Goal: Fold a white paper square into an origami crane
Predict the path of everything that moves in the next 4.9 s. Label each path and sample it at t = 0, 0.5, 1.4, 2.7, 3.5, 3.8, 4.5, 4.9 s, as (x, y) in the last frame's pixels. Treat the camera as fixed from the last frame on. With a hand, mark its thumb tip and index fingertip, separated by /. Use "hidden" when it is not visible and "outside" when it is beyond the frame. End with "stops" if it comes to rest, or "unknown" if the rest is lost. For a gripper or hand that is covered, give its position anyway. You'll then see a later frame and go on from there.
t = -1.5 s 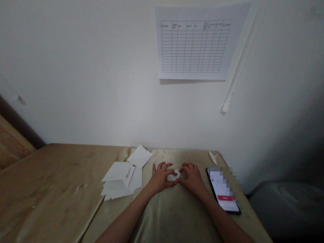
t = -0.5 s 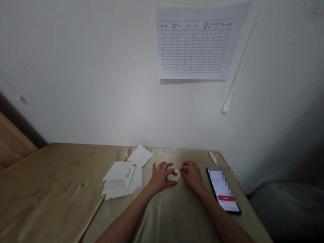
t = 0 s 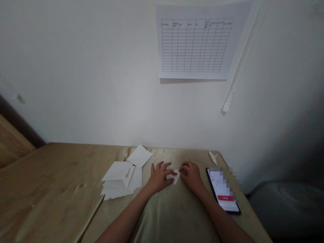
right hand: (183, 172)/(180, 171) (181, 173)/(180, 172) (177, 185)/(179, 172) (183, 171)/(182, 171) (180, 177)/(177, 177) (177, 180)/(175, 177) (176, 181)/(177, 181) (178, 179)/(176, 181)

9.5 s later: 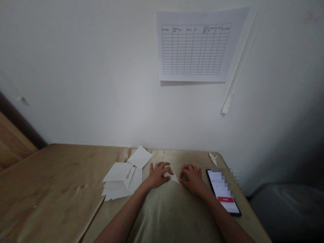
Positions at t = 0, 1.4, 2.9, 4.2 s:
right hand: (183, 180)/(181, 178) (183, 181)/(178, 176) (180, 181)/(175, 174) (179, 178)/(175, 173)

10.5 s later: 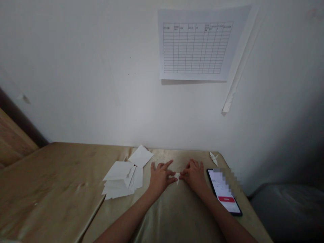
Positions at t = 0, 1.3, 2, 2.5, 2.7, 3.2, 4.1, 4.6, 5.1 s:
left hand: (176, 181)/(176, 176) (176, 181)/(177, 175) (175, 180)/(173, 172) (174, 180)/(172, 170) (174, 181)/(172, 171) (175, 181)/(177, 173) stops

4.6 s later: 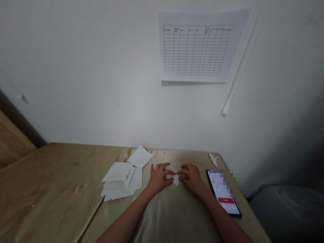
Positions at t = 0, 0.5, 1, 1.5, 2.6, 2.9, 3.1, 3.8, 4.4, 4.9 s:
left hand: (172, 181)/(175, 175) (172, 180)/(175, 174) (172, 180)/(175, 174) (174, 180)/(177, 178) (176, 184)/(175, 182) (177, 185)/(175, 182) (177, 185)/(175, 182) (173, 179)/(176, 175) (173, 176)/(175, 177) (173, 177)/(173, 174)
right hand: (181, 179)/(177, 173) (179, 174)/(179, 174) (183, 177)/(179, 176) (182, 180)/(177, 179) (181, 182)/(178, 182) (180, 180)/(178, 182) (182, 178)/(178, 178) (184, 179)/(176, 174) stops

